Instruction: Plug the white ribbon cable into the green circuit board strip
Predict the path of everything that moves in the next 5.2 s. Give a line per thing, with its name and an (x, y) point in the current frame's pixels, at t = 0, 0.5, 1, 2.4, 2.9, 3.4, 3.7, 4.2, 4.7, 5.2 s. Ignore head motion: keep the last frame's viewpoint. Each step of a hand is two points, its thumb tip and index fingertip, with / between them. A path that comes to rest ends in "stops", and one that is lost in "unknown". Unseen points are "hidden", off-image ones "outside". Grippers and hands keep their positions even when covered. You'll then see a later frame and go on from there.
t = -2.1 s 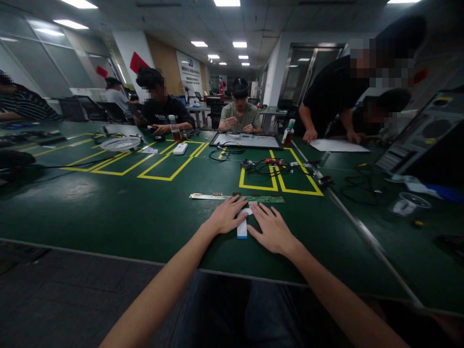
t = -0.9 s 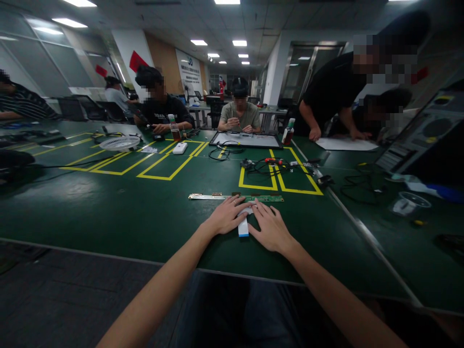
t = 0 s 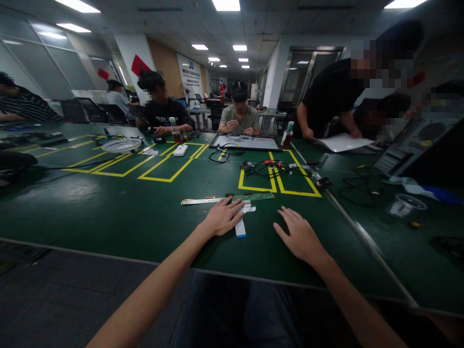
white ribbon cable: (241, 219) (163, 213) (102, 217) (111, 214) (199, 211) (251, 227) (251, 227) (246, 230) stops
green circuit board strip: (229, 199) (137, 211) (74, 219) (66, 220) (66, 220) (66, 220) (66, 220) (66, 220) (66, 220) (80, 217)
left hand: (243, 215)/(246, 204) (162, 212)/(164, 201) (107, 216)/(102, 207) (124, 221)/(126, 213) (206, 228)/(206, 210) (259, 251)/(265, 224) (257, 249)/(265, 223) (142, 205)/(126, 200) (125, 206)/(105, 202) (120, 206)/(106, 210)
right hand: (276, 224)/(279, 212) (294, 231)/(294, 218) stops

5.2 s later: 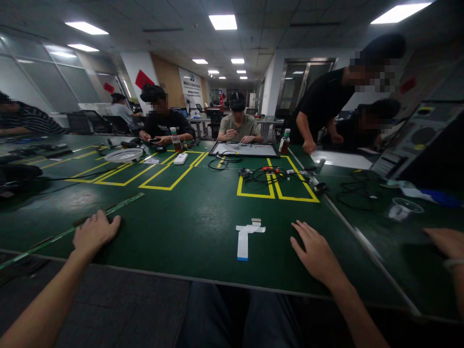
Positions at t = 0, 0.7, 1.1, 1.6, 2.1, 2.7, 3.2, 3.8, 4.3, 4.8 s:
green circuit board strip: (81, 226) (194, 203) (232, 204) (241, 207) stops
left hand: (121, 215)/(106, 219) (211, 210)/(208, 201) (243, 209)/(242, 204) (250, 219)/(250, 208) (248, 219)/(248, 210) (250, 221)/(250, 211) stops
right hand: (292, 238)/(292, 224) (292, 238)/(292, 224) (292, 238)/(292, 224) (291, 237)/(289, 223) (253, 240)/(253, 222) (250, 236)/(253, 217) stops

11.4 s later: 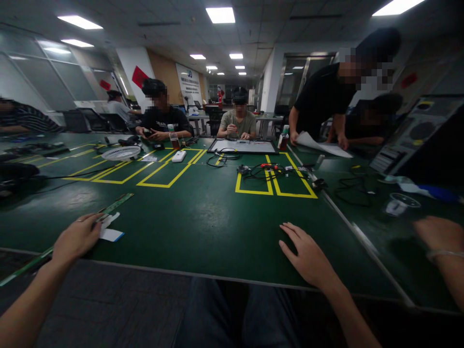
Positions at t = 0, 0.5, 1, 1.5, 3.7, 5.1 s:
white ribbon cable: (107, 227) (108, 231) (166, 228) (224, 224) (236, 229) (236, 229)
green circuit board strip: (75, 233) (74, 232) (74, 232) (74, 232) (102, 225) (238, 205)
right hand: (281, 241)/(279, 225) (282, 241)/(280, 226) (281, 241)/(279, 225) (281, 241)/(279, 226) (282, 241)/(279, 225) (273, 237)/(268, 221)

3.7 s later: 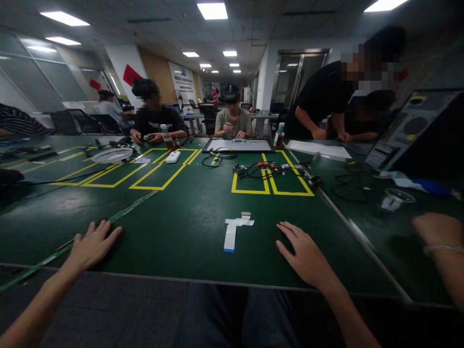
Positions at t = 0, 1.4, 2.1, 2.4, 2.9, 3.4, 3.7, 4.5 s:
green circuit board strip: (92, 232) (234, 207) stops
left hand: (118, 230)/(120, 227) (238, 217)/(239, 208) (242, 224)/(244, 211) stops
right hand: (280, 242)/(277, 225) (271, 238)/(265, 221) (250, 229)/(247, 216) (249, 229)/(246, 216) (249, 230)/(246, 215) (248, 229)/(246, 214) (244, 227)/(247, 212) (247, 224)/(248, 212)

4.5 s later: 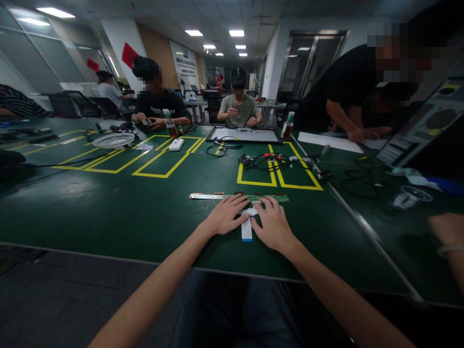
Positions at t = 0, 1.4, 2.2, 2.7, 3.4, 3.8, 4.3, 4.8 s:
white ribbon cable: (246, 222) (240, 216) (132, 208) (103, 213) (105, 215) (106, 214) (118, 217) (196, 215)
green circuit board strip: (239, 198) (224, 196) (96, 214) (73, 216) stops
left hand: (250, 215)/(252, 202) (241, 214)/(247, 203) (128, 208)/(132, 199) (98, 214)/(100, 206) (106, 215)/(111, 205) (104, 215)/(107, 207) (117, 216)/(121, 207) (201, 217)/(208, 208)
right hand: (253, 216)/(254, 204) (288, 230)/(284, 218) stops

